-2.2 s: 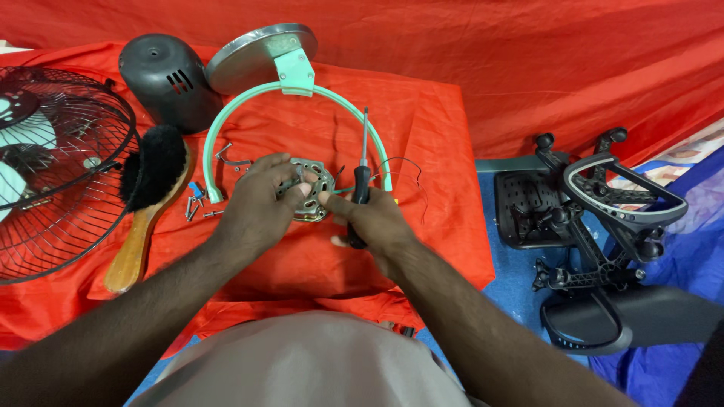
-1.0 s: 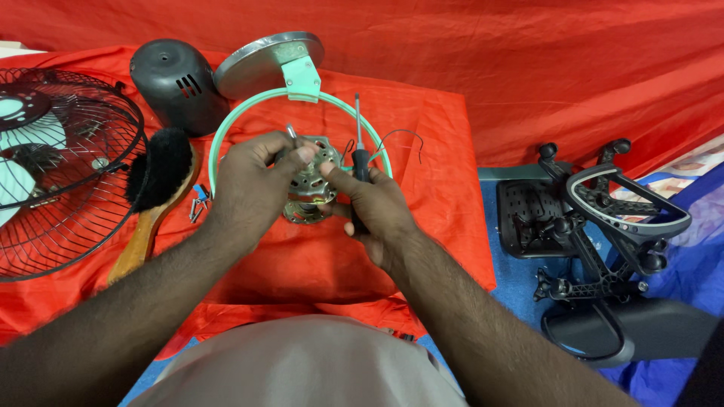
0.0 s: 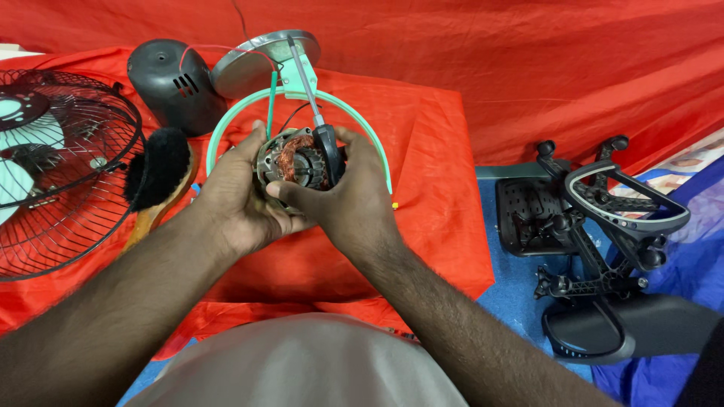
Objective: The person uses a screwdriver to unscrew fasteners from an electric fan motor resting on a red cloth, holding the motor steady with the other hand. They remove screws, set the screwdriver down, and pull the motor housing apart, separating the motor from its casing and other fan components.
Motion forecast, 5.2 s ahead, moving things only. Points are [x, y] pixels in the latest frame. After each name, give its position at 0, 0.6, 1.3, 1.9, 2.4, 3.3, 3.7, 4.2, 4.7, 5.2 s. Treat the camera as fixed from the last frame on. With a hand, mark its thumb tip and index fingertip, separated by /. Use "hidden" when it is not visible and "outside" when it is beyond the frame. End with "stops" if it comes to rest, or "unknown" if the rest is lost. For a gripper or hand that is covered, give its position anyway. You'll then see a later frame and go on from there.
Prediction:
black-handled screwdriver: [321, 127] [325, 122] [344, 119] [343, 109] [352, 112] [327, 123] [335, 120] [350, 120] [362, 123] [341, 143]
perforated metal motor housing: [271, 164] [279, 162] [285, 163] [285, 149] [290, 153] [280, 187] [273, 181] [279, 180] [285, 173] [272, 146]
copper-wound stator with wires: [299, 163] [304, 162] [315, 160] [315, 147] [320, 151] [317, 174] [321, 167] [330, 164] [338, 168] [325, 189]
silver rotor with shaft: [296, 167] [305, 168] hidden hidden hidden hidden [279, 186] [287, 184] [291, 178] [273, 159]
left hand: [255, 125]/[303, 138] [274, 121]/[307, 131] [275, 107]/[316, 134] [278, 93]/[314, 131] [279, 99]/[316, 129] [287, 130]/[302, 172] [281, 123]/[300, 159] [282, 115]/[314, 149] [278, 97]/[319, 144] [243, 78]/[288, 115]
right hand: [272, 191]/[321, 142] [281, 195]/[317, 152] [299, 188]/[338, 149] [283, 175]/[309, 144] [289, 178]/[326, 146] [303, 210]/[339, 163] [306, 204]/[326, 167] [322, 187]/[328, 158] [327, 185]/[335, 159] [301, 213]/[333, 183]

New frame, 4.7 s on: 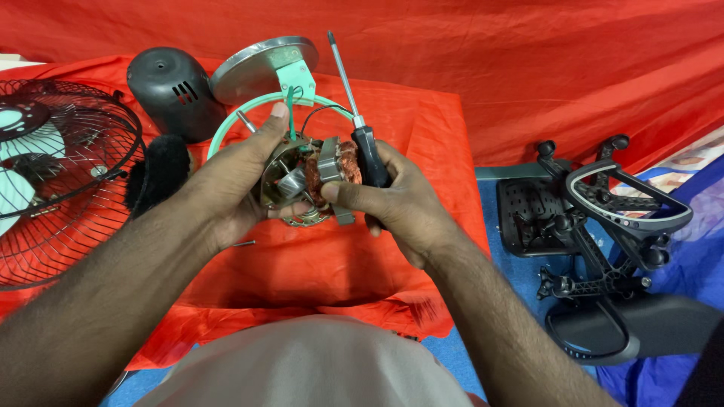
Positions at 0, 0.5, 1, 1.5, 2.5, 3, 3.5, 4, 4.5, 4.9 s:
black-handled screwdriver: [361, 128] [340, 148] [402, 177] [401, 155] [350, 177] [337, 136] [339, 145] [414, 163] [386, 176] [379, 138]
perforated metal motor housing: [285, 179] [271, 152] [215, 133] [240, 162] [267, 176] [274, 159] [270, 152] [236, 149] [260, 141] [285, 135]
copper-wound stator with wires: [337, 173] [325, 194] [374, 200] [379, 183] [359, 198] [358, 199] stops
silver rotor with shaft: [291, 183] [272, 165] [229, 144] [250, 170] [278, 187] [287, 173] [319, 176] [383, 182] [362, 193] [355, 185]
left hand: [277, 103]/[319, 149] [242, 85]/[287, 121] [162, 78]/[228, 101] [199, 105]/[254, 128] [244, 133]/[276, 146] [242, 117]/[292, 127] [228, 108]/[278, 121] [185, 113]/[244, 120] [213, 110]/[283, 114] [244, 93]/[302, 97]
right hand: [327, 190]/[335, 164] [301, 218]/[332, 188] [357, 202]/[372, 199] [354, 193]/[378, 187] [344, 194]/[373, 178] [306, 178]/[325, 171] [304, 186]/[334, 191] [376, 188]/[394, 186] [358, 199]/[389, 184] [358, 156]/[360, 182]

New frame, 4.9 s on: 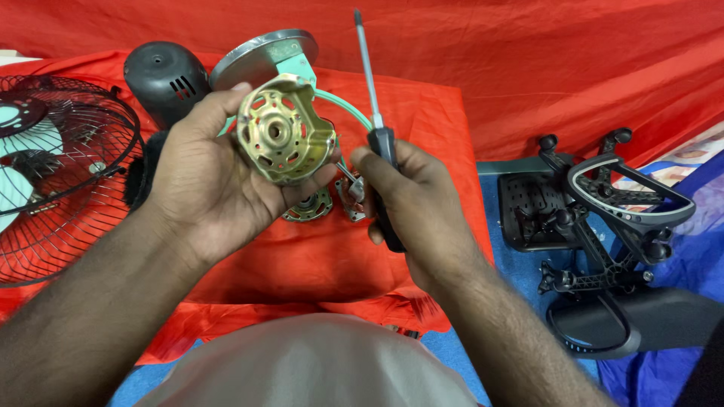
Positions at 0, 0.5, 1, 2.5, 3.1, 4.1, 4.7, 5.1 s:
black-handled screwdriver: [379, 132] [375, 126] [371, 121] [339, 180] [327, 158] [332, 173] [358, 208] [350, 209]
perforated metal motor housing: [284, 130] [309, 143] [298, 199] [251, 122] [229, 101] [223, 124] [236, 178] [234, 180]
left hand: [242, 87]/[301, 91] [303, 131]/[283, 78] [278, 120]/[320, 157] [227, 83]/[270, 81] [214, 68]/[250, 63] [225, 71]/[252, 79] [260, 133]/[295, 137] [254, 136]/[286, 146]
right hand: [358, 151]/[360, 177] [354, 130]/[355, 153] [346, 156]/[340, 168] [379, 182]/[371, 215] [349, 165]/[321, 163] [388, 177]/[371, 204] [392, 213]/[367, 204] [375, 216]/[357, 204]

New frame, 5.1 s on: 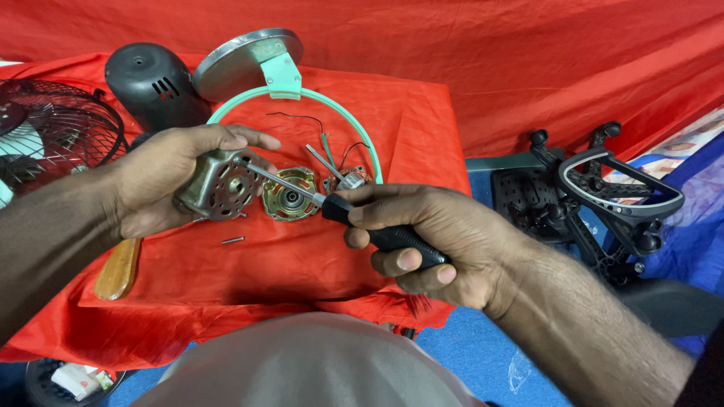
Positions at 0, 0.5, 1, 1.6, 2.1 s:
black-handled screwdriver: [337, 208] [324, 193] [330, 186] [327, 180] [341, 184]
perforated metal motor housing: [221, 182] [213, 177] [212, 157] [210, 158] [233, 160]
left hand: [240, 137]/[273, 147] [236, 122]/[273, 138] [226, 102]/[266, 129] [235, 104]/[260, 132] [244, 109]/[273, 131]
right hand: [362, 215]/[345, 204] [347, 210]/[325, 178] [371, 179]/[345, 215] [337, 204]/[320, 185] [357, 215]/[354, 178]

